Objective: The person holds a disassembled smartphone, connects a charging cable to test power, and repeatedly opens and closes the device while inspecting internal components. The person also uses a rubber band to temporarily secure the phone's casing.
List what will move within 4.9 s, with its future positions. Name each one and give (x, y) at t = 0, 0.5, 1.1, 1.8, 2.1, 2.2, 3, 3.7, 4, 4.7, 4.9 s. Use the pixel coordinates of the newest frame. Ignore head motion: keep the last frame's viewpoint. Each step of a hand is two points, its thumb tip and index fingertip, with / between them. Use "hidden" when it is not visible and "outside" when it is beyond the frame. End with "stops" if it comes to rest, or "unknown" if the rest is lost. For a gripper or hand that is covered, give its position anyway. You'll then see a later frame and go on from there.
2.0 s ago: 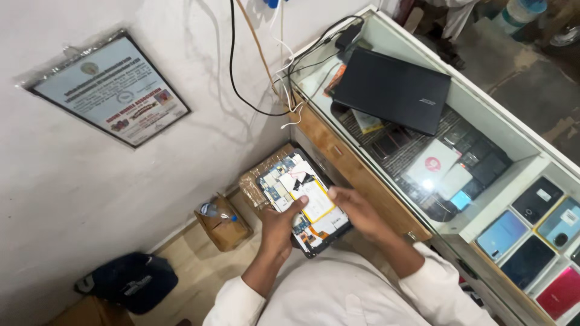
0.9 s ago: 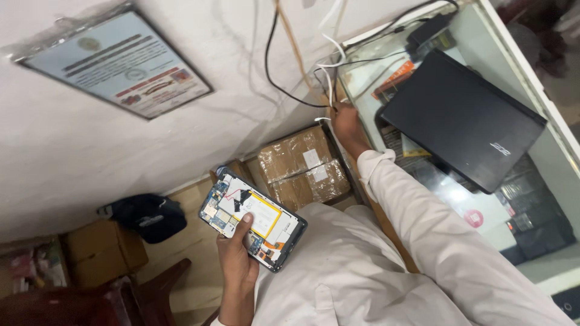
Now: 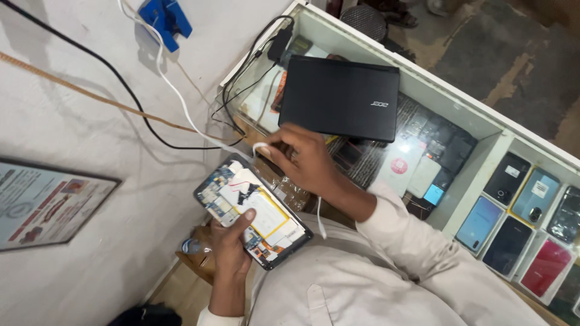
black tablet with open back: (254, 212) (291, 201) (303, 191) (308, 209) (300, 206) (302, 199) (349, 227) (338, 227) (322, 230) (274, 219) (273, 222)
white charging cable: (204, 136) (208, 132) (203, 130) (238, 125) (282, 102) (281, 97) (325, 139) (316, 158) (315, 168) (271, 181) (282, 177)
left hand: (253, 212)/(242, 193) (289, 202)/(284, 181) (301, 188)/(294, 168) (307, 205)/(299, 190) (299, 203)/(287, 187) (302, 199)/(287, 181) (359, 229)/(347, 214) (343, 245)/(333, 232) (332, 236)/(318, 221) (255, 221)/(257, 205) (253, 222)/(257, 207)
right hand: (267, 149)/(268, 143) (297, 148)/(289, 147) (346, 197)/(329, 194) (368, 161)/(350, 154) (394, 171)/(367, 163) (388, 179)/(368, 170) (396, 164)/(398, 151) (388, 193)/(392, 179) (388, 196)/(394, 181) (346, 232)/(341, 220) (337, 234)/(332, 223)

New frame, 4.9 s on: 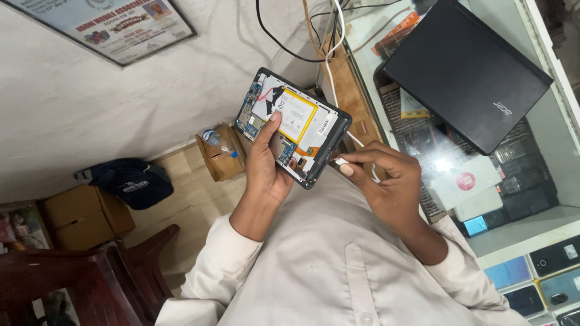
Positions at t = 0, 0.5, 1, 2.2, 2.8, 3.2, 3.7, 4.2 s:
black tablet with open back: (292, 128) (289, 130) (279, 129) (302, 137) (338, 129) (349, 126) (366, 127) (449, 128)
white charging cable: (331, 77) (325, 75) (352, 77) (353, 42) stops
left hand: (275, 116)/(285, 107) (273, 123)/(276, 109) (272, 128)/(257, 109) (293, 136)/(285, 119) (315, 141)/(321, 137) (329, 157)/(345, 142) (354, 180)/(364, 147) (422, 189)/(399, 95)
right hand: (342, 166)/(344, 155) (342, 169)/(345, 158) (344, 171)/(353, 164) (307, 192)/(325, 149) (320, 190)/(346, 136) (350, 173)/(355, 132) (365, 163)/(375, 132) (425, 151)/(443, 147)

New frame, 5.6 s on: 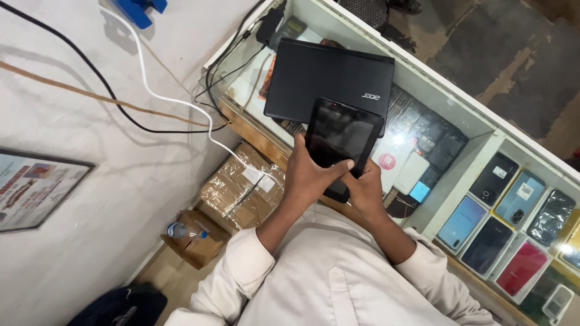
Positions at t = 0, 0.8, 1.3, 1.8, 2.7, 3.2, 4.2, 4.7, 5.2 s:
black tablet with open back: (341, 145) (381, 146) (370, 143) (363, 162) (381, 182) (392, 190) (357, 174) (354, 182) (347, 183)
left hand: (351, 163)/(316, 139) (376, 165)/(354, 140) (369, 182)/(338, 124) (357, 200)/(329, 134) (366, 221)/(357, 145) (377, 226)/(366, 153) (356, 216)/(345, 142) (352, 220)/(347, 149) (337, 221)/(344, 154)
right hand: (338, 166)/(338, 159) (375, 158)/(375, 151) (361, 158)/(362, 148) (350, 177)/(354, 164) (372, 188)/(377, 179) (380, 195)/(384, 187) (367, 203)/(364, 183) (379, 208)/(375, 189) (384, 196)/(379, 189)

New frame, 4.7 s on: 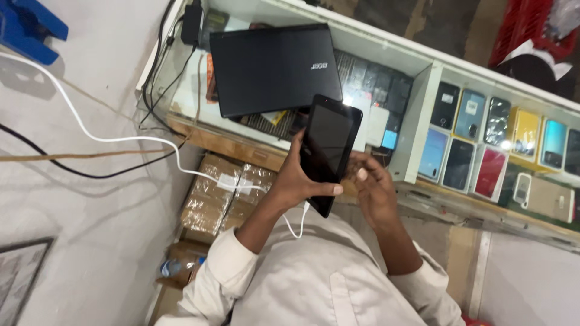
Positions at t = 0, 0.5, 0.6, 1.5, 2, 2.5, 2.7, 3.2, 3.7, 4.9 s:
black tablet with open back: (328, 154) (323, 158) (324, 159) (343, 172) (360, 168) (372, 157) (372, 156) (365, 161) (365, 168) (372, 170)
left hand: (340, 189)/(310, 126) (328, 196)/(309, 131) (329, 198)/(311, 132) (339, 210)/(335, 145) (355, 205)/(350, 142) (366, 193)/(364, 135) (365, 192)/(360, 133) (358, 199)/(352, 134) (356, 208)/(352, 138) (362, 213)/(358, 137)
right hand: (359, 170)/(349, 154) (360, 157)/(353, 152) (361, 154)/(361, 138) (380, 167)/(371, 111) (395, 163)/(381, 118) (409, 153)/(396, 111) (408, 151)/(395, 109) (401, 159)/(389, 113) (401, 170)/(388, 123) (409, 174)/(399, 124)

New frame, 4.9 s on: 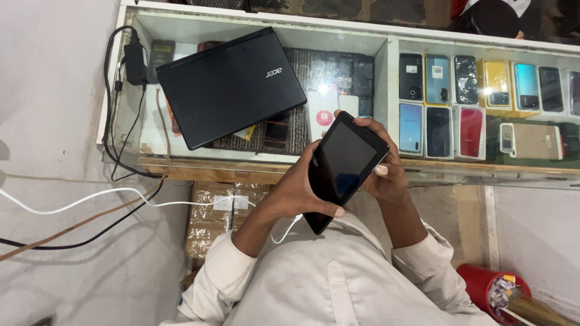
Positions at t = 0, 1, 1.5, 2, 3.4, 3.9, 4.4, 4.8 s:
black tablet with open back: (343, 170) (341, 171) (349, 167) (363, 170) (430, 176) (394, 220) (371, 244) (368, 235)
left hand: (342, 215)/(324, 138) (342, 215)/(324, 138) (349, 211)/(329, 137) (361, 212)/(348, 141) unknown
right hand: (376, 168)/(357, 118) (376, 167)/(354, 118) (385, 162)/(364, 115) (402, 167)/(381, 121) (415, 216)/(396, 222) (397, 253)/(391, 234) (376, 264)/(375, 243) (367, 247)/(366, 231)

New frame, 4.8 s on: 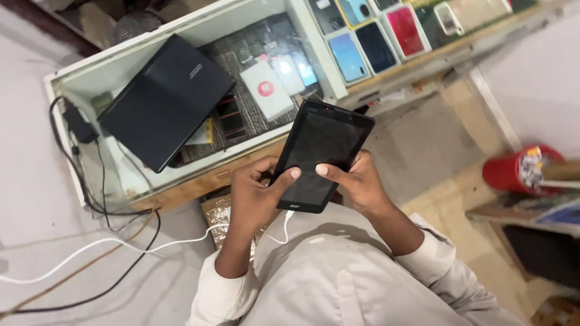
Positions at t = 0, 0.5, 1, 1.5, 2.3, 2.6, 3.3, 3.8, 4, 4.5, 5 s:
black tablet with open back: (319, 157) (284, 138) (261, 128) (254, 140) (252, 148) (253, 145) (253, 143) (251, 150) (252, 151) (230, 188) (194, 238)
left hand: (297, 171)/(295, 170) (270, 157)/(270, 155) (251, 153)/(253, 157) (247, 165)/(250, 170) (246, 171)/(249, 169) (231, 182)/(219, 170) (224, 199)/(230, 194) (243, 167)/(247, 163) (243, 167)/(247, 164) (273, 209)/(185, 193) (217, 239)/(204, 218)
right hand: (321, 167)/(318, 155) (286, 145)/(284, 136) (279, 152)/(272, 145) (267, 157)/(263, 152) (264, 163)/(261, 158) (264, 160)/(262, 156) (265, 161)/(268, 158) (265, 166)/(264, 163) (266, 167)/(266, 165) (254, 195)/(244, 184) (244, 255)/(211, 232)

